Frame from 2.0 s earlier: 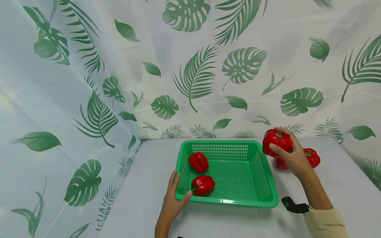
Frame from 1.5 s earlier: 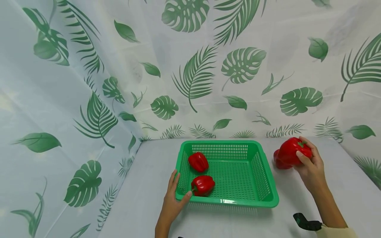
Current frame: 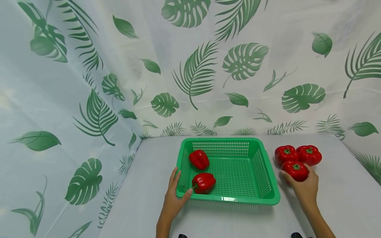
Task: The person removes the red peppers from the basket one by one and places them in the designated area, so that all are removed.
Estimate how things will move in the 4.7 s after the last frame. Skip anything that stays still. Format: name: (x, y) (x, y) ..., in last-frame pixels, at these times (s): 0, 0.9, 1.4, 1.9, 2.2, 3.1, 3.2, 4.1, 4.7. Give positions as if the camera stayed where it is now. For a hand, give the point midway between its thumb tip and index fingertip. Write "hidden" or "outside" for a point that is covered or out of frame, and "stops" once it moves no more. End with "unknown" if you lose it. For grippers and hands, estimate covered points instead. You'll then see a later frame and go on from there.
right hand: (301, 167) (300, 168) (301, 169) (303, 167) (311, 163) (275, 128) (267, 128) (224, 144) (212, 150)

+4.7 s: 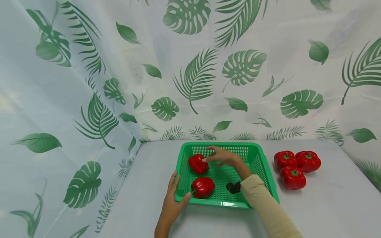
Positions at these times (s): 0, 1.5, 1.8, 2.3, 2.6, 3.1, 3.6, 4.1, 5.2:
red bell pepper: (198, 164) (200, 164) (202, 164) (206, 159) (208, 153) (212, 143) (218, 140) (222, 139) (233, 144)
right hand: (211, 154) (208, 161) (209, 161) (213, 154) (216, 149) (220, 139) (225, 132) (230, 133) (239, 137)

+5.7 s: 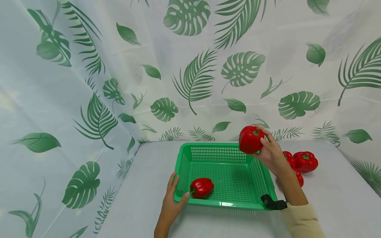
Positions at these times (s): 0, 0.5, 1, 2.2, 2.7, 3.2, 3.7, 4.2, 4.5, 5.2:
red bell pepper: (251, 139) (295, 145) (322, 160) (315, 177) stops
right hand: (263, 133) (308, 141) (336, 159) (324, 170) (325, 172) (326, 173) (333, 172) (346, 159) (329, 146) (255, 139)

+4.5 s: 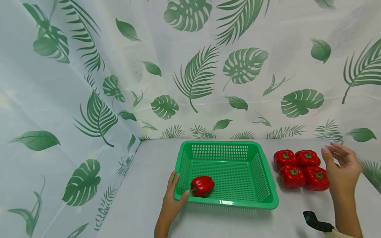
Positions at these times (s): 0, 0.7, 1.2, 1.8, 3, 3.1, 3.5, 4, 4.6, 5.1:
right hand: (333, 145) (257, 138) (237, 142) (220, 151) (206, 173) (206, 174) (205, 178) (205, 181) (204, 184) (205, 187)

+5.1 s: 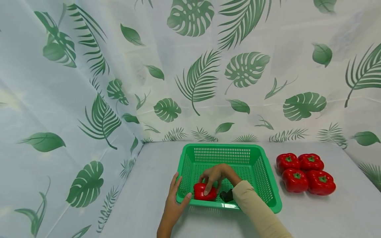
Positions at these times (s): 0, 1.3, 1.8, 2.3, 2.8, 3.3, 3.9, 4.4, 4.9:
red bell pepper: (205, 192) (207, 173) (208, 169) (212, 165) (220, 163) (232, 159) (253, 163) (272, 168) (304, 183)
right hand: (207, 189) (210, 171) (210, 165) (216, 158) (225, 155) (239, 154) (261, 161) (281, 164) (310, 178)

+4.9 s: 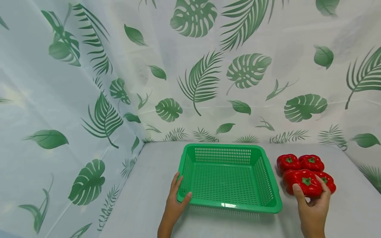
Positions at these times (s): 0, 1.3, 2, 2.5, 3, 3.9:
red bell pepper: (304, 183) (307, 204) (307, 201) stops
right hand: (310, 178) (315, 201) (315, 198) stops

